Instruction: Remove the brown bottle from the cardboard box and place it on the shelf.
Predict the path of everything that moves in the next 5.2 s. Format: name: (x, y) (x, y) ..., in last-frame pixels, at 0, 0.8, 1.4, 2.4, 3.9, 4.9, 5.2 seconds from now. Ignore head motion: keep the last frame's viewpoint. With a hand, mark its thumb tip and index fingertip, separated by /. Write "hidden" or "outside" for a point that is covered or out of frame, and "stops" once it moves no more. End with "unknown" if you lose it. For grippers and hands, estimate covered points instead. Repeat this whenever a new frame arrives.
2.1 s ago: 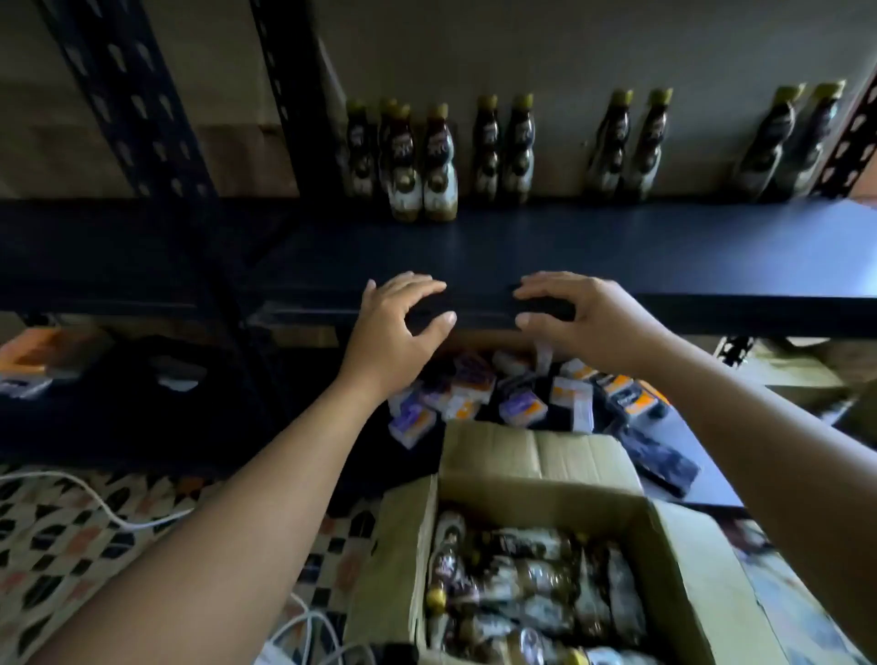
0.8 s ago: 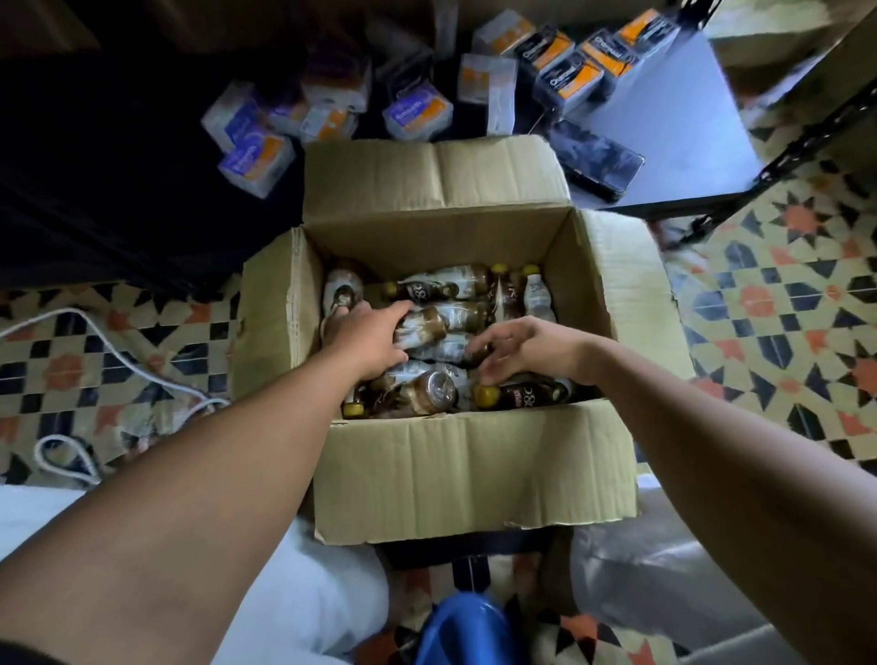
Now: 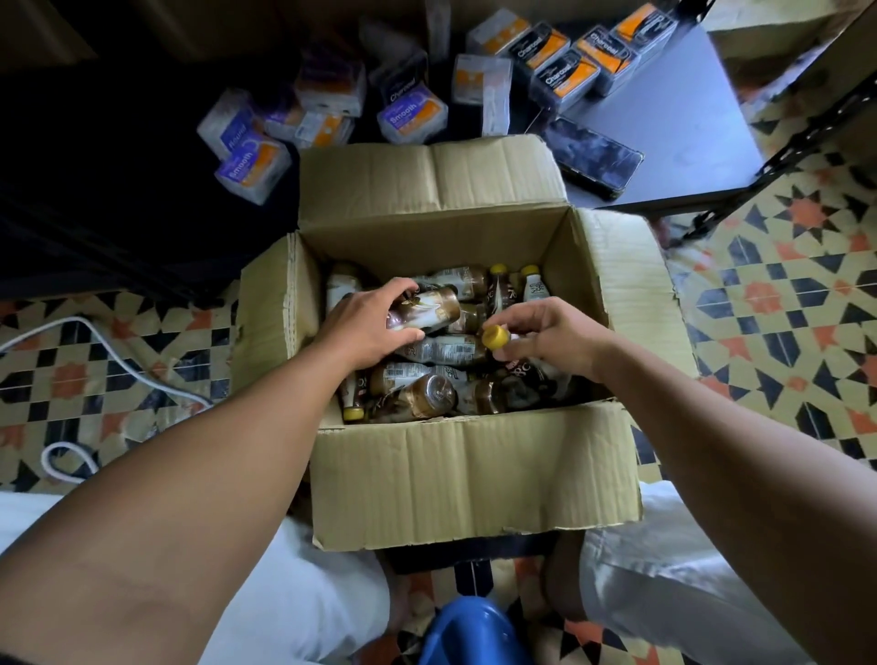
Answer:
brown coffee bottle with yellow cap: (419, 311) (393, 288) (126, 49) hidden hidden hidden hidden
brown coffee bottle with yellow cap: (528, 365) (523, 311) outside hidden hidden hidden hidden
left hand: (422, 332)/(415, 285) (402, 253)/(349, 238) outside unknown
right hand: (497, 357)/(484, 333) (508, 254)/(528, 226) outside unknown

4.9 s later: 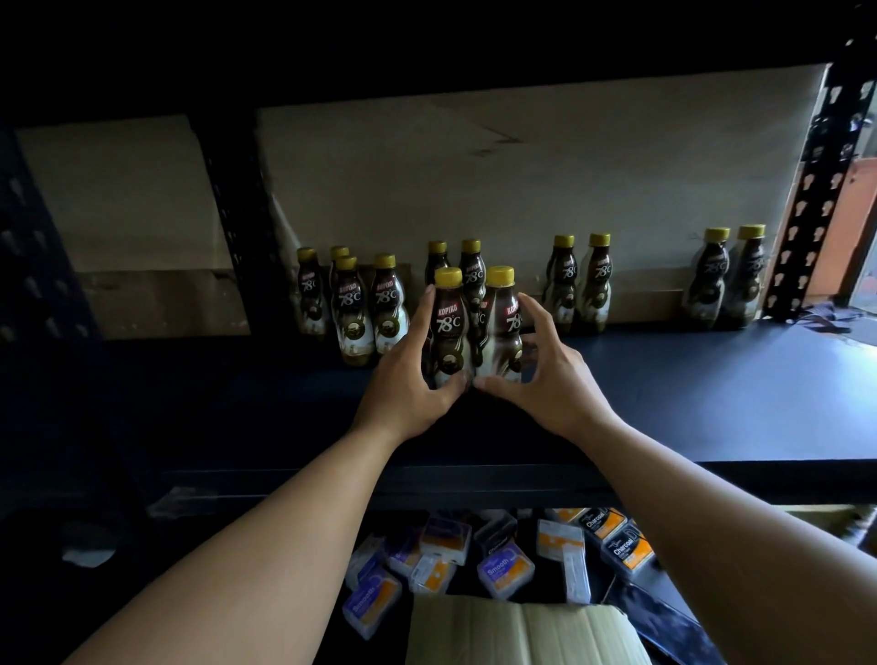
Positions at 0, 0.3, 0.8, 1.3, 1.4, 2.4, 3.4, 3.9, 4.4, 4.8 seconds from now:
brown coffee bottle with yellow cap: (448, 333) (449, 333) (450, 333) (457, 331) (457, 331) (488, 307) stops
brown coffee bottle with yellow cap: (500, 330) (497, 331) (498, 330) (503, 329) (503, 329) (526, 308) stops
left hand: (469, 373)/(430, 287) (471, 374)/(431, 285) (469, 376)/(432, 290) (468, 376)/(432, 291) (467, 375)/(436, 292) (501, 347)/(476, 274) (502, 350)/(473, 277) (501, 349)/(473, 277) (499, 350)/(473, 275) (505, 380)/(477, 294)
right hand: (481, 382)/(520, 291) (484, 380)/(528, 288) (475, 378)/(523, 279) (489, 375)/(524, 281) (491, 373)/(524, 280) (516, 344)/(543, 263) (527, 342)/(551, 264) (525, 342)/(550, 266) (524, 342)/(556, 265) (539, 373)/(563, 292)

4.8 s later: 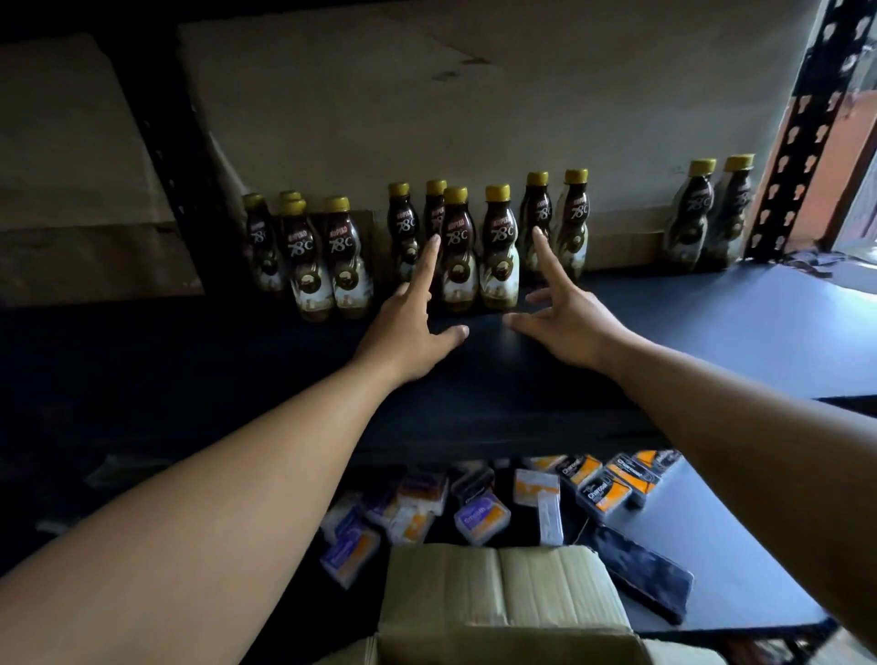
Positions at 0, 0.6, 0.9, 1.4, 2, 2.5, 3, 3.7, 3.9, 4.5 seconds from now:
brown coffee bottle with yellow cap: hidden outside outside outside outside outside outside (570, 479) (563, 343) (537, 282)
brown coffee bottle with yellow cap: hidden outside outside outside outside outside outside (718, 459) (680, 340) (600, 283)
left hand: (469, 328)/(435, 234) outside/(479, 631) outside outside outside outside outside/(480, 649) (548, 359)/(545, 263) (557, 249)/(555, 198) (542, 228)/(546, 197)
right hand: (505, 319)/(531, 230) outside/(550, 613) outside outside outside outside outside/(582, 654) (691, 349)/(703, 281) (640, 257)/(654, 195) (575, 233)/(581, 190)

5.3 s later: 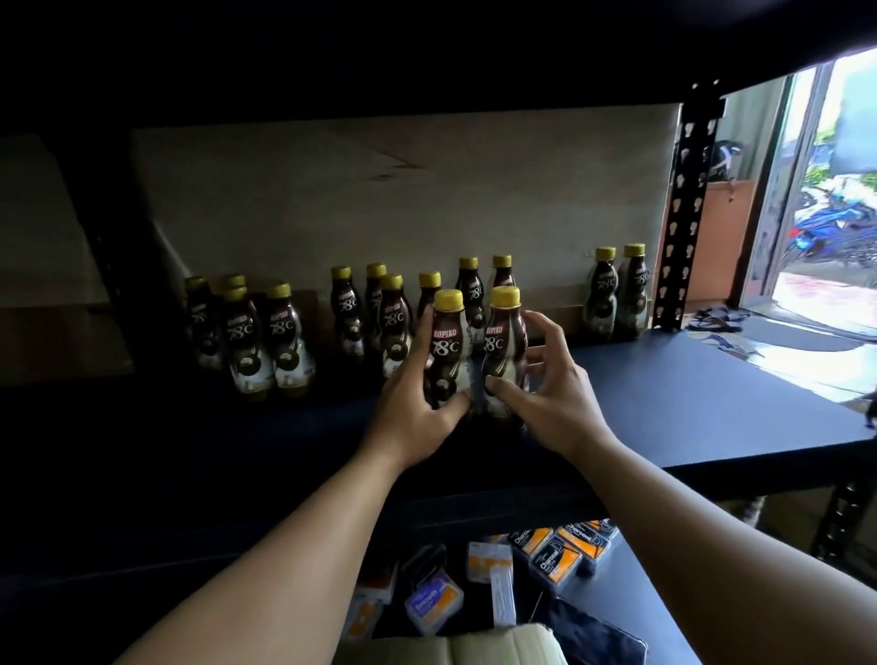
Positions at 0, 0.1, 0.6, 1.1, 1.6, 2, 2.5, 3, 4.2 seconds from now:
brown coffee bottle with yellow cap: (448, 357) (447, 358) (451, 356) (451, 356) (451, 355) (454, 355) (475, 353) (540, 329) (542, 318)
brown coffee bottle with yellow cap: (503, 354) (504, 354) (503, 354) (504, 352) (501, 352) (502, 351) (522, 349) (580, 326) (579, 315)
left hand: (471, 389)/(430, 301) (470, 390)/(427, 302) (477, 395)/(417, 305) (469, 395)/(418, 307) (474, 393)/(428, 303) (470, 394)/(430, 302) (490, 394)/(457, 300) (553, 368)/(523, 286) (551, 365)/(524, 290)
right hand: (487, 383)/(522, 312) (487, 382)/(522, 313) (489, 385)/(517, 314) (483, 385)/(518, 313) (478, 392)/(516, 311) (491, 392)/(530, 297) (508, 389)/(537, 298) (571, 364)/(594, 284) (572, 358)/(597, 279)

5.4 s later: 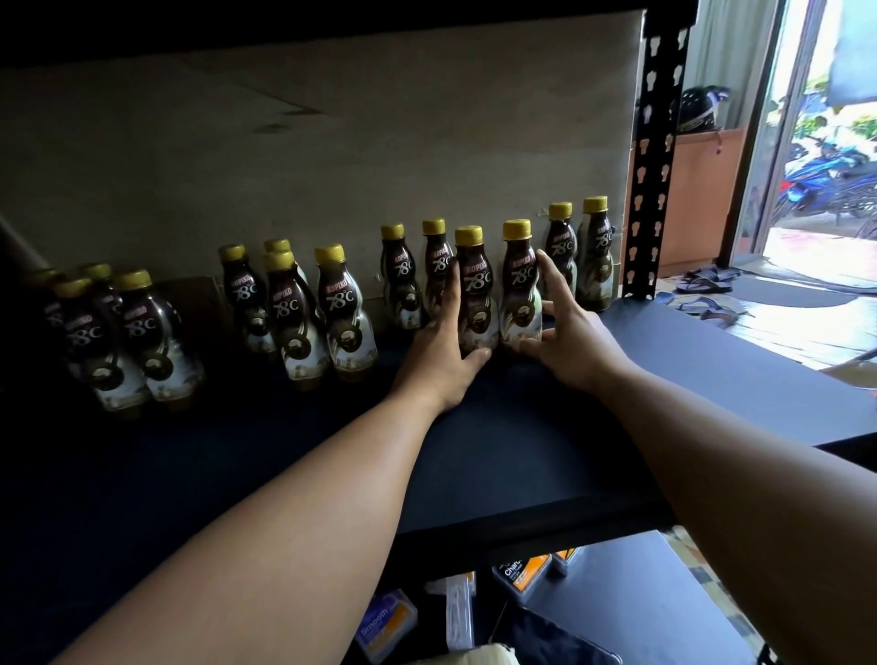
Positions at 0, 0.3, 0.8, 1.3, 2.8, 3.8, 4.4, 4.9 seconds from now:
left hand: (488, 348)/(451, 260) (487, 348)/(450, 260) (486, 355)/(435, 264) (465, 422)/(437, 372) outside outside outside outside
right hand: (513, 339)/(542, 243) (512, 340)/(543, 241) (508, 345)/(555, 248) (530, 401)/(563, 346) outside outside outside outside

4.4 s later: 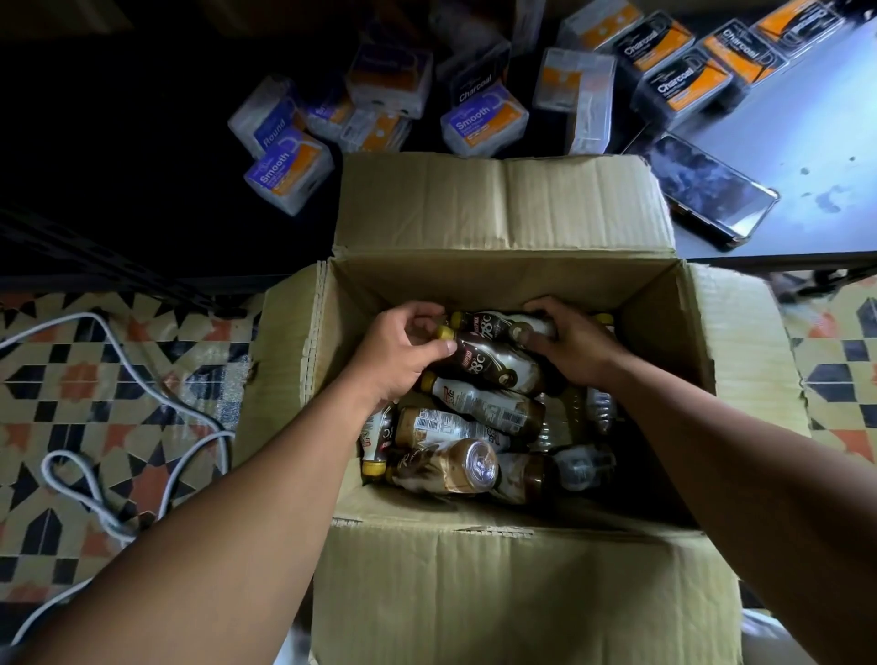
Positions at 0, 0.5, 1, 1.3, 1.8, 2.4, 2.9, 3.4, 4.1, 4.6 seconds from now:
brown coffee bottle with yellow cap: (503, 328) (526, 333) (832, 45) hidden hidden hidden hidden hidden hidden hidden
left hand: (453, 348)/(447, 315) (446, 310)/(443, 267) unknown
right hand: (510, 333)/(518, 312) (533, 362)/(535, 313) (674, 244)/outside unknown

